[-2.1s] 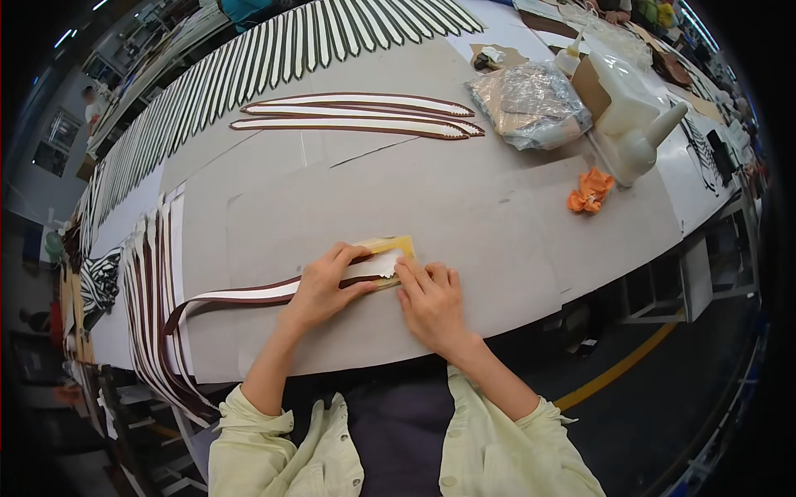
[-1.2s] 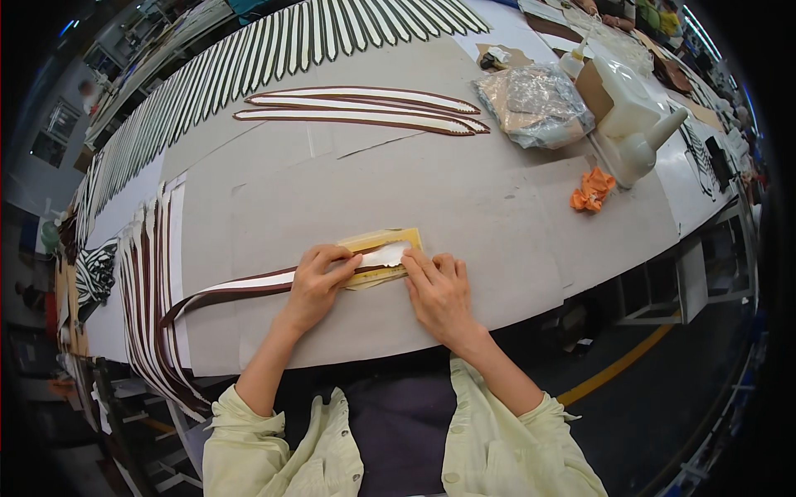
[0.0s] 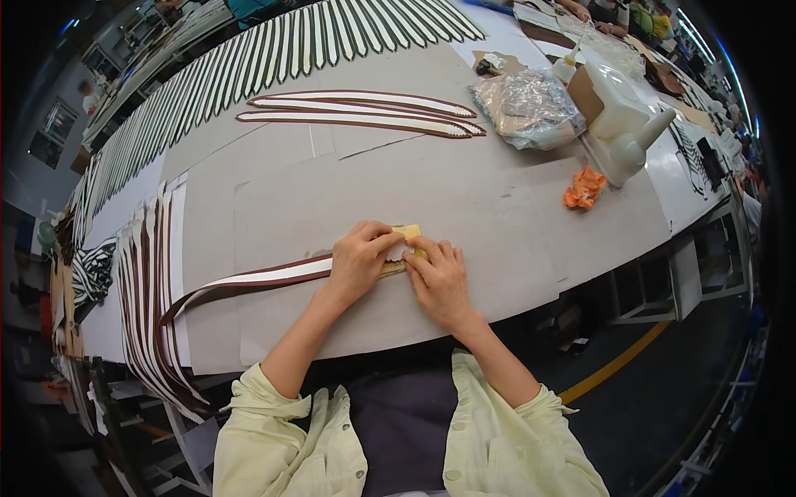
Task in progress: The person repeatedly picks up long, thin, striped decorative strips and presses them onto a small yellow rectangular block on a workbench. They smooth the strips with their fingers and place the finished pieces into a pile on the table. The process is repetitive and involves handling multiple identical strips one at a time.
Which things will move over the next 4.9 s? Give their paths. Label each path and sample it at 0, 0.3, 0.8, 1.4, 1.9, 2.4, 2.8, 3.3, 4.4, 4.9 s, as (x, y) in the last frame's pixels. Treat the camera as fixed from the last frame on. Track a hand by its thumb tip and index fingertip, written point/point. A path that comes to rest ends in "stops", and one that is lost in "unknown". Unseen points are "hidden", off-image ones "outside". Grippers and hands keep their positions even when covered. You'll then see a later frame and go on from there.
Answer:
left hand: (387, 243)/(399, 236) (384, 252)/(399, 240) (382, 262)/(398, 241) (376, 267)/(393, 242) (373, 270)/(385, 242) (370, 273)/(382, 244) (350, 275)/(359, 249) (371, 295)/(382, 260) (376, 294)/(393, 259) (380, 289)/(398, 255)
right hand: (409, 268)/(406, 255) (411, 271)/(407, 253) (413, 278)/(409, 252) (410, 278)/(404, 256) (410, 277)/(400, 257) (406, 277)/(395, 259) (406, 270)/(404, 256) (393, 255)/(399, 250) (391, 246)/(398, 241) (392, 239)/(400, 234)

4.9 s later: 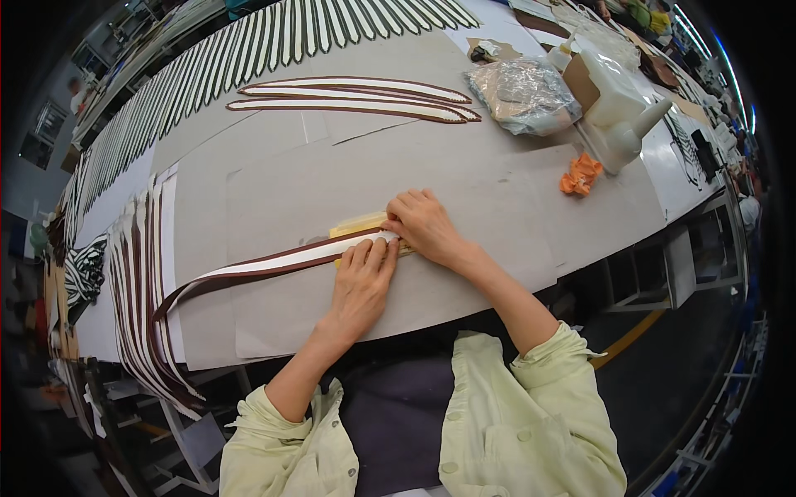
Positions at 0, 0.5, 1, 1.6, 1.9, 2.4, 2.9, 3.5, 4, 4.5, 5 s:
brown-edged white strip: (269, 265) (270, 264) (270, 264) (270, 264) (268, 266) (264, 266) (256, 265) (175, 135) (259, 265) (268, 261) (277, 259)
left hand: (376, 276)/(394, 241) (377, 277)/(396, 242) (380, 273)/(402, 237) (365, 281)/(379, 247) (369, 278)/(384, 244) (382, 270)/(385, 246) (319, 257)/(315, 235) unknown
right hand: (387, 225)/(395, 220) (408, 234)/(413, 230) (417, 229)/(414, 220) (418, 256)/(410, 233) (410, 267)/(400, 243) (408, 262)/(400, 239) (409, 260)/(400, 238) (272, 249)/(267, 198) (378, 234)/(379, 238) (421, 229)/(421, 224) (414, 269)/(405, 243)

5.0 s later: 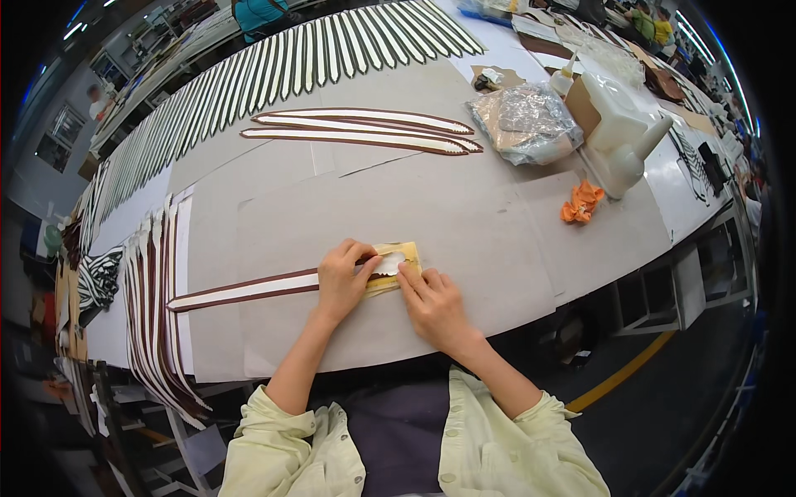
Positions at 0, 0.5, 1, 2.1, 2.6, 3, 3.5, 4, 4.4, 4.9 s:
left hand: (378, 257)/(372, 255) (379, 260)/(373, 257) (368, 285)/(366, 258) (377, 268)/(379, 254) (386, 261)/(395, 254) (382, 269)/(396, 257) (380, 278)/(397, 260) (378, 283)/(392, 258) (368, 285)/(383, 259) (370, 287)/(387, 260)
right hand: (414, 298)/(406, 273) (412, 300)/(404, 272) (415, 294)/(409, 268) (406, 285)/(404, 273) (406, 281)/(404, 269) (409, 282)/(407, 268) (409, 291)/(406, 271) stops

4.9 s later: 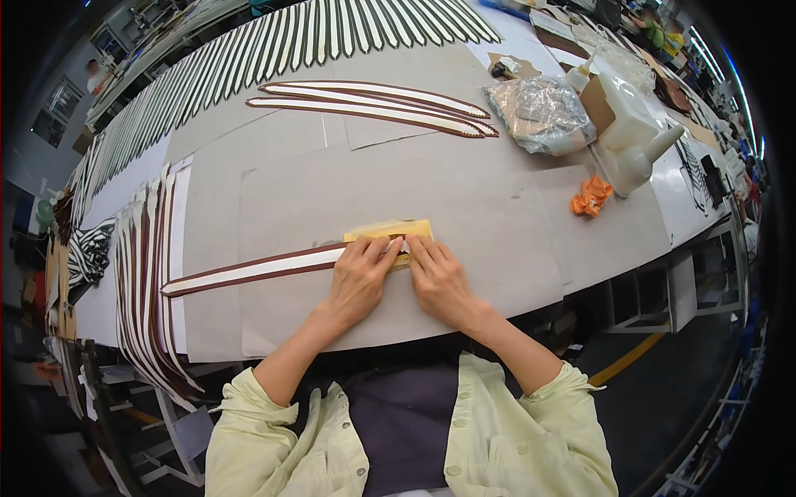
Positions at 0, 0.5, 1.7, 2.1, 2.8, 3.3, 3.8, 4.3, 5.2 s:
left hand: (379, 265)/(400, 238) (383, 264)/(396, 236) (381, 264)/(395, 239) (369, 296)/(383, 263) (385, 281)/(402, 248) (383, 285)/(402, 253) (384, 278)/(412, 247) (390, 275)/(417, 244) (400, 276)/(416, 244)
right hand: (418, 274)/(415, 252) (420, 271)/(413, 251) (429, 269)/(420, 244) (410, 256)/(412, 251) (408, 246)/(413, 240) (404, 243)/(410, 235) (407, 239)/(412, 233) (449, 270)/(424, 244) (440, 270)/(426, 242)

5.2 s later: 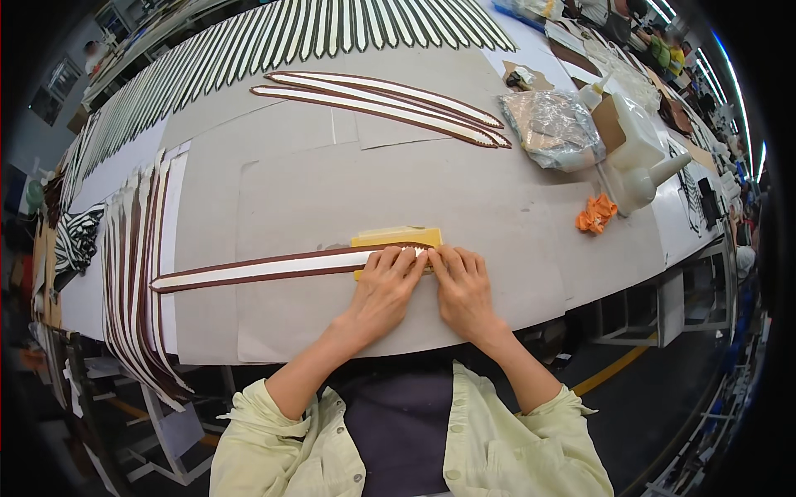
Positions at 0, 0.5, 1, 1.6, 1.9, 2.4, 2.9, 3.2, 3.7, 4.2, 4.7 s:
brown-edged white strip: (285, 265) (285, 266) (285, 255) (295, 265) (296, 274) (306, 273) (394, 270) (399, 277) (332, 288) (308, 286) (362, 116)
left hand: (404, 283)/(423, 252) (405, 280)/(422, 250) (377, 265)/(373, 242) (383, 252)/(385, 237) (400, 220)/(403, 216) (424, 235)/(427, 230) (418, 254)/(426, 251) (413, 275)/(420, 268) (426, 258)/(428, 257) (433, 271)/(428, 251) (237, 103)/(236, 75)
right hand: (445, 279)/(433, 251) (442, 280)/(435, 250) (445, 276)/(436, 250) (429, 221)/(420, 227) (423, 228)/(413, 238) (436, 248)/(428, 250) (435, 270)/(430, 261) (432, 286)/(428, 272) (441, 274)/(431, 269) (442, 267)/(436, 268) (476, 120)/(472, 131)

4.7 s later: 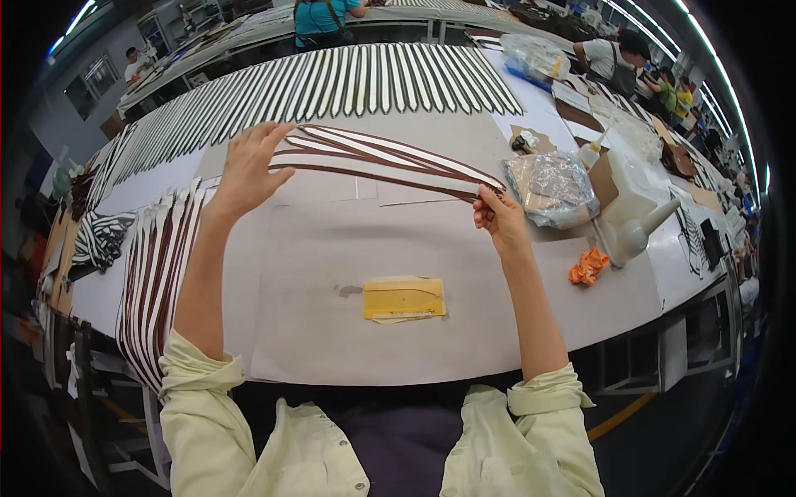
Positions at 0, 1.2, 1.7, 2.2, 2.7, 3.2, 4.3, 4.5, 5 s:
brown-edged white strip: hidden (193, 271) (287, 338) (271, 294) (322, 290) stops
left hand: (283, 154)/(285, 130) (199, 265)/(192, 262) (292, 351)/(291, 331) (280, 297)/(279, 257) (403, 295)/(399, 289) (388, 291)/(384, 287) (390, 308)/(394, 286) (388, 311)/(394, 289) (377, 304)/(393, 289)
right hand: (481, 186)/(478, 195) (475, 290)/(468, 286) (402, 286)/(386, 277) (368, 294)/(354, 297) (393, 312)/(376, 316) (419, 331)/(425, 308) (419, 330)/(425, 303) stops

